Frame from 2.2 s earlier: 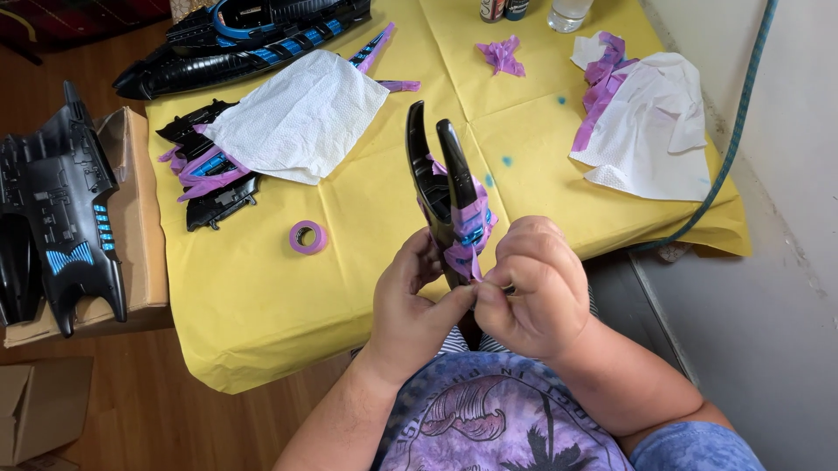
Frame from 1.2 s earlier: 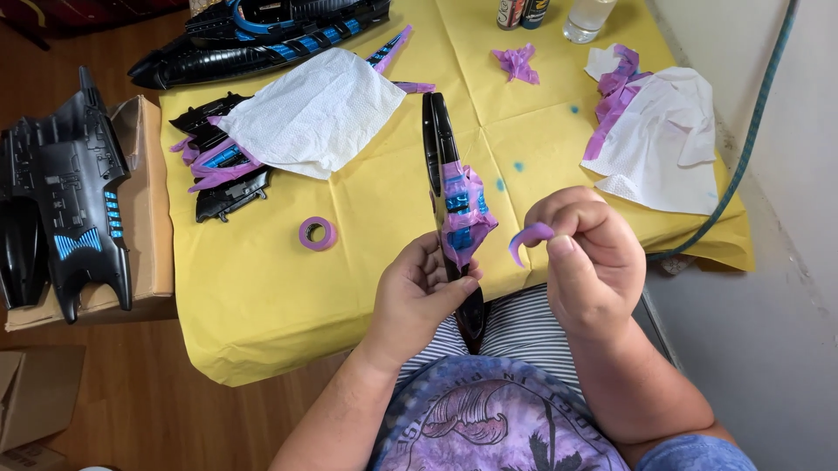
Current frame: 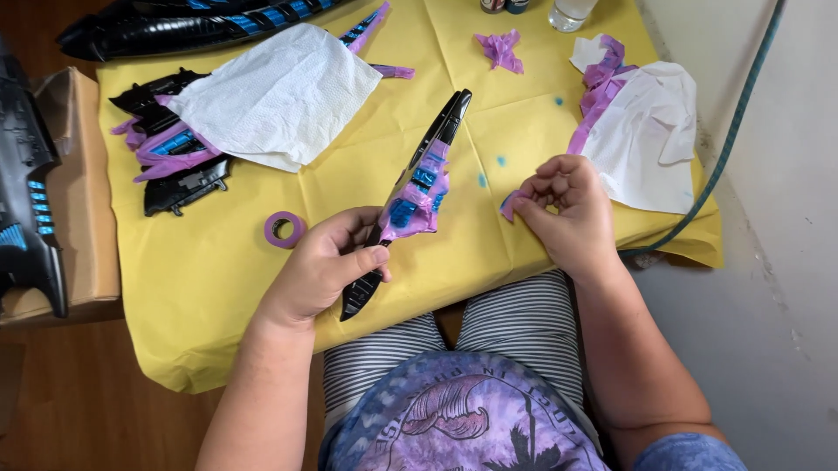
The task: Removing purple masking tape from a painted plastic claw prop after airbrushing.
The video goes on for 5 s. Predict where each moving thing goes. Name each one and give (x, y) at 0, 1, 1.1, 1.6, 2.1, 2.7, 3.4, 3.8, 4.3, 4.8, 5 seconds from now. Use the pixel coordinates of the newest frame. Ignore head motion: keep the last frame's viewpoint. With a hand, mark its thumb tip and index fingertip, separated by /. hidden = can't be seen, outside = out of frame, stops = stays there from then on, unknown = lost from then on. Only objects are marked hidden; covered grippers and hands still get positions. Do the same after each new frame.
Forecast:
black plastic claw prop with blue paint and purple tape: (411, 203) (419, 205) (425, 206) (442, 216) (446, 220) (438, 214) (418, 204) (422, 195) (425, 201) (414, 204) (411, 205)
left hand: (387, 252)/(395, 218) (410, 278)/(412, 226) (419, 283)/(420, 230) (434, 290)/(430, 231) (439, 291)/(430, 236) (442, 278)/(422, 221) (430, 266)/(390, 216) (428, 268)/(414, 228) (442, 272)/(419, 229) (433, 268)/(397, 222) (435, 269)/(399, 222)
right hand: (508, 201)/(537, 173) (454, 234)/(463, 228) (446, 234)/(449, 227) (468, 239)/(467, 239) (487, 240)/(485, 250) (460, 250)/(476, 243) (442, 254)/(442, 265) (428, 275)/(422, 288) (451, 248)/(456, 263) (458, 238)/(474, 260) (457, 233)/(472, 254)

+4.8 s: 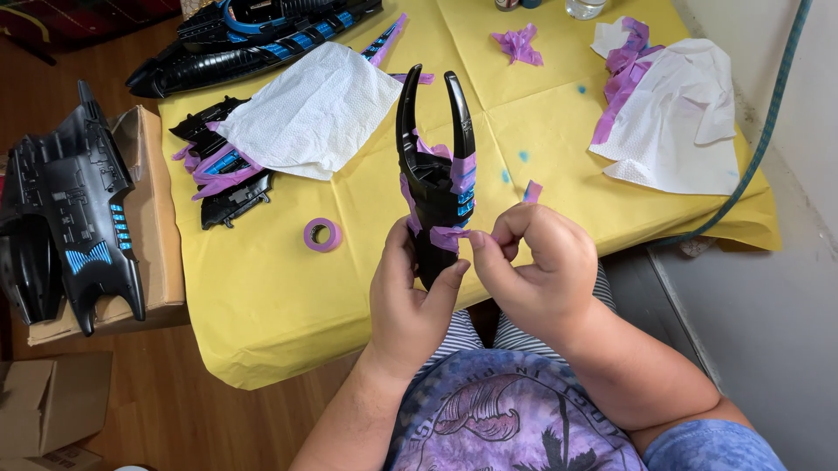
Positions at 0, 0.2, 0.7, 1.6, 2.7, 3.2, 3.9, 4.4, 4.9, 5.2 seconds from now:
black plastic claw prop with blue paint and purple tape: (439, 199) (435, 199) (439, 200) (464, 211) (473, 211) (487, 210) (466, 195) (460, 188) (453, 191) (462, 192)
curled strip of purple masking tape: (532, 192) (532, 192) (532, 192) (532, 192) (532, 192) (532, 192) (535, 193) (567, 190) (502, 233) (500, 234)
left hand: (460, 259)/(424, 217) (462, 260)/(425, 217) (469, 264)/(438, 222) (470, 282)/(467, 238) (480, 280)/(469, 235) (493, 280)/(476, 228) (462, 258)/(454, 216) (466, 256)/(452, 212) (493, 250)/(445, 206) (499, 253)/(449, 208)
right hand: (481, 227)/(498, 248) (479, 222)/(495, 242) (481, 219)/(494, 231) (489, 215)/(511, 210) (539, 234)/(527, 213) (488, 277)/(479, 235) (539, 189)/(547, 181) (564, 193)/(581, 195) (497, 236)/(522, 235) (495, 235)/(521, 236)

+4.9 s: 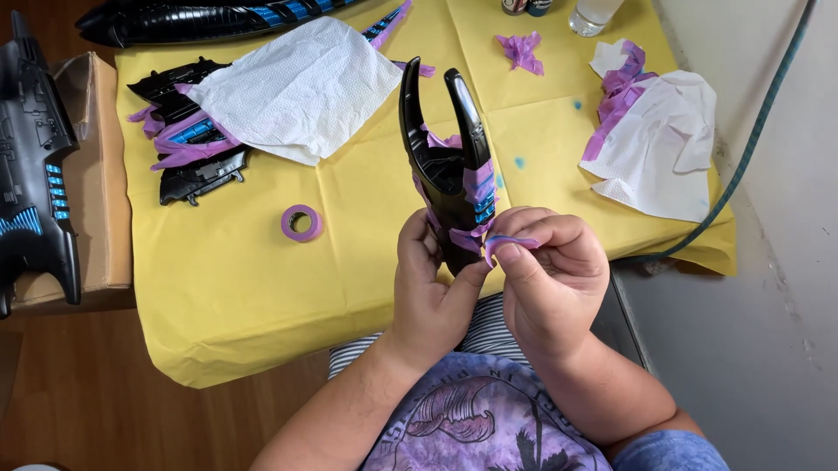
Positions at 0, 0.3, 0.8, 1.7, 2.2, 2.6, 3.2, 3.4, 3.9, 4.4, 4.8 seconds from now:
black plastic claw prop with blue paint and purple tape: (453, 194) (462, 195) (464, 202) (467, 211) (447, 224) (448, 241) (450, 251) (456, 254) (463, 230) (475, 223) (482, 223)
curled strip of purple masking tape: (507, 242) (505, 243) (505, 247) (511, 255) (504, 269) (506, 277) (511, 288) (511, 287) hidden hidden hidden
left hand: (489, 258)/(443, 208) (494, 261)/(448, 210) (490, 264)/(445, 217) (487, 272)/(446, 227) (487, 283)/(446, 231) (500, 286)/(449, 222) (495, 301)/(440, 217) (501, 299)/(476, 242) (489, 281)/(464, 237) (501, 292)/(472, 237) (509, 293)/(481, 237)
right hand: (500, 245)/(524, 246) (498, 244)/(524, 247) (497, 246)/(522, 251) (492, 247)/(529, 263) (497, 272)/(518, 274) (503, 279)/(508, 278) (504, 294)/(518, 290) (507, 290)/(540, 284) (492, 277)/(549, 243) (518, 253)/(566, 210) (534, 248)/(573, 203)

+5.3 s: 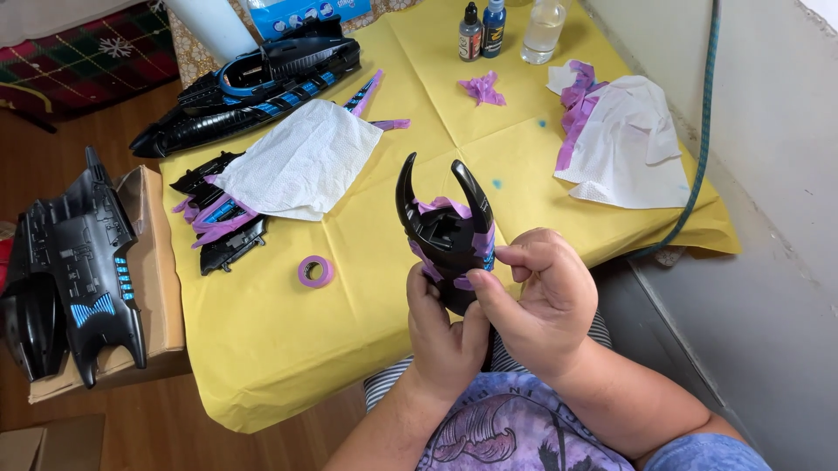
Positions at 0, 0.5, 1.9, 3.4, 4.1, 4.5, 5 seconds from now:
black plastic claw prop with blue paint and purple tape: (450, 245) (387, 218) (438, 232) (436, 232) (430, 228) (425, 231) (435, 218)
short purple tape piece with blue stain: hidden hidden hidden (480, 194) (473, 163) (505, 181) (496, 243)
left hand: (474, 297)/(447, 268) (397, 272)/(383, 237) (406, 251)/(418, 241) (421, 258)/(415, 232) (418, 260)/(401, 229) (404, 250)/(393, 233) (437, 246)/(438, 233)
right hand: (479, 268)/(505, 259) (536, 171)/(531, 167) (521, 187)/(517, 177) (486, 199)/(486, 203) (488, 166)/(486, 166) (523, 191)/(520, 192) (515, 261)/(510, 255)

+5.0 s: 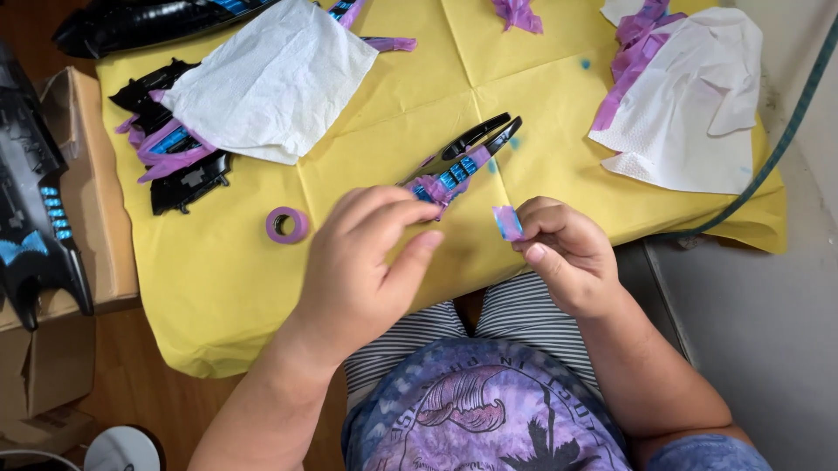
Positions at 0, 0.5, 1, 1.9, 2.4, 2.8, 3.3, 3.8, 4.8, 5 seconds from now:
short purple tape piece with blue stain: (507, 222) (483, 250) (476, 244) (461, 167) (460, 170) (460, 169) (461, 170) (462, 168) (461, 170) hidden
left hand: (432, 229)/(436, 211) (470, 248)/(468, 263) (464, 235)/(459, 250) (439, 155)/(430, 174) (439, 157)/(428, 176) (440, 157)/(431, 174) (439, 159)/(430, 175) (442, 160)/(433, 174) (447, 156)/(431, 167) (431, 152)/(431, 163)
right hand: (526, 248)/(521, 240) (498, 270)/(498, 250) (482, 241)/(484, 244) (474, 169)/(485, 189) (474, 173)/(480, 186) (474, 172)/(480, 187) (474, 177)/(478, 189) (474, 178)/(480, 190) (464, 180)/(482, 183) (466, 177)/(488, 184)

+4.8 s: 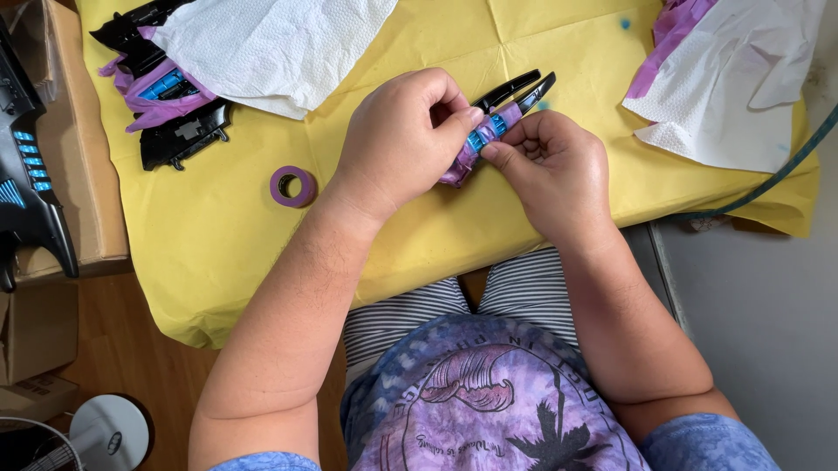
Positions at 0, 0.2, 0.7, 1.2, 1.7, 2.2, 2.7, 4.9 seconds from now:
black plastic claw prop with blue paint and purple tape: (470, 148) (468, 147) (473, 148) (485, 138) (492, 139) (487, 140) (483, 147) (460, 106)
left hand: (474, 116)/(456, 127) (459, 109)/(458, 122) (471, 177)/(478, 123) (473, 169)/(480, 123) (474, 165)/(475, 125) (463, 164)/(467, 126) (468, 162)/(466, 126) (424, 180)/(419, 148)
right hand: (486, 146)/(506, 150) (489, 142)/(512, 151) (484, 144)/(505, 147) (484, 142)/(505, 145) (484, 141)/(505, 147) (474, 143)/(502, 147) (476, 159)/(504, 146) unknown

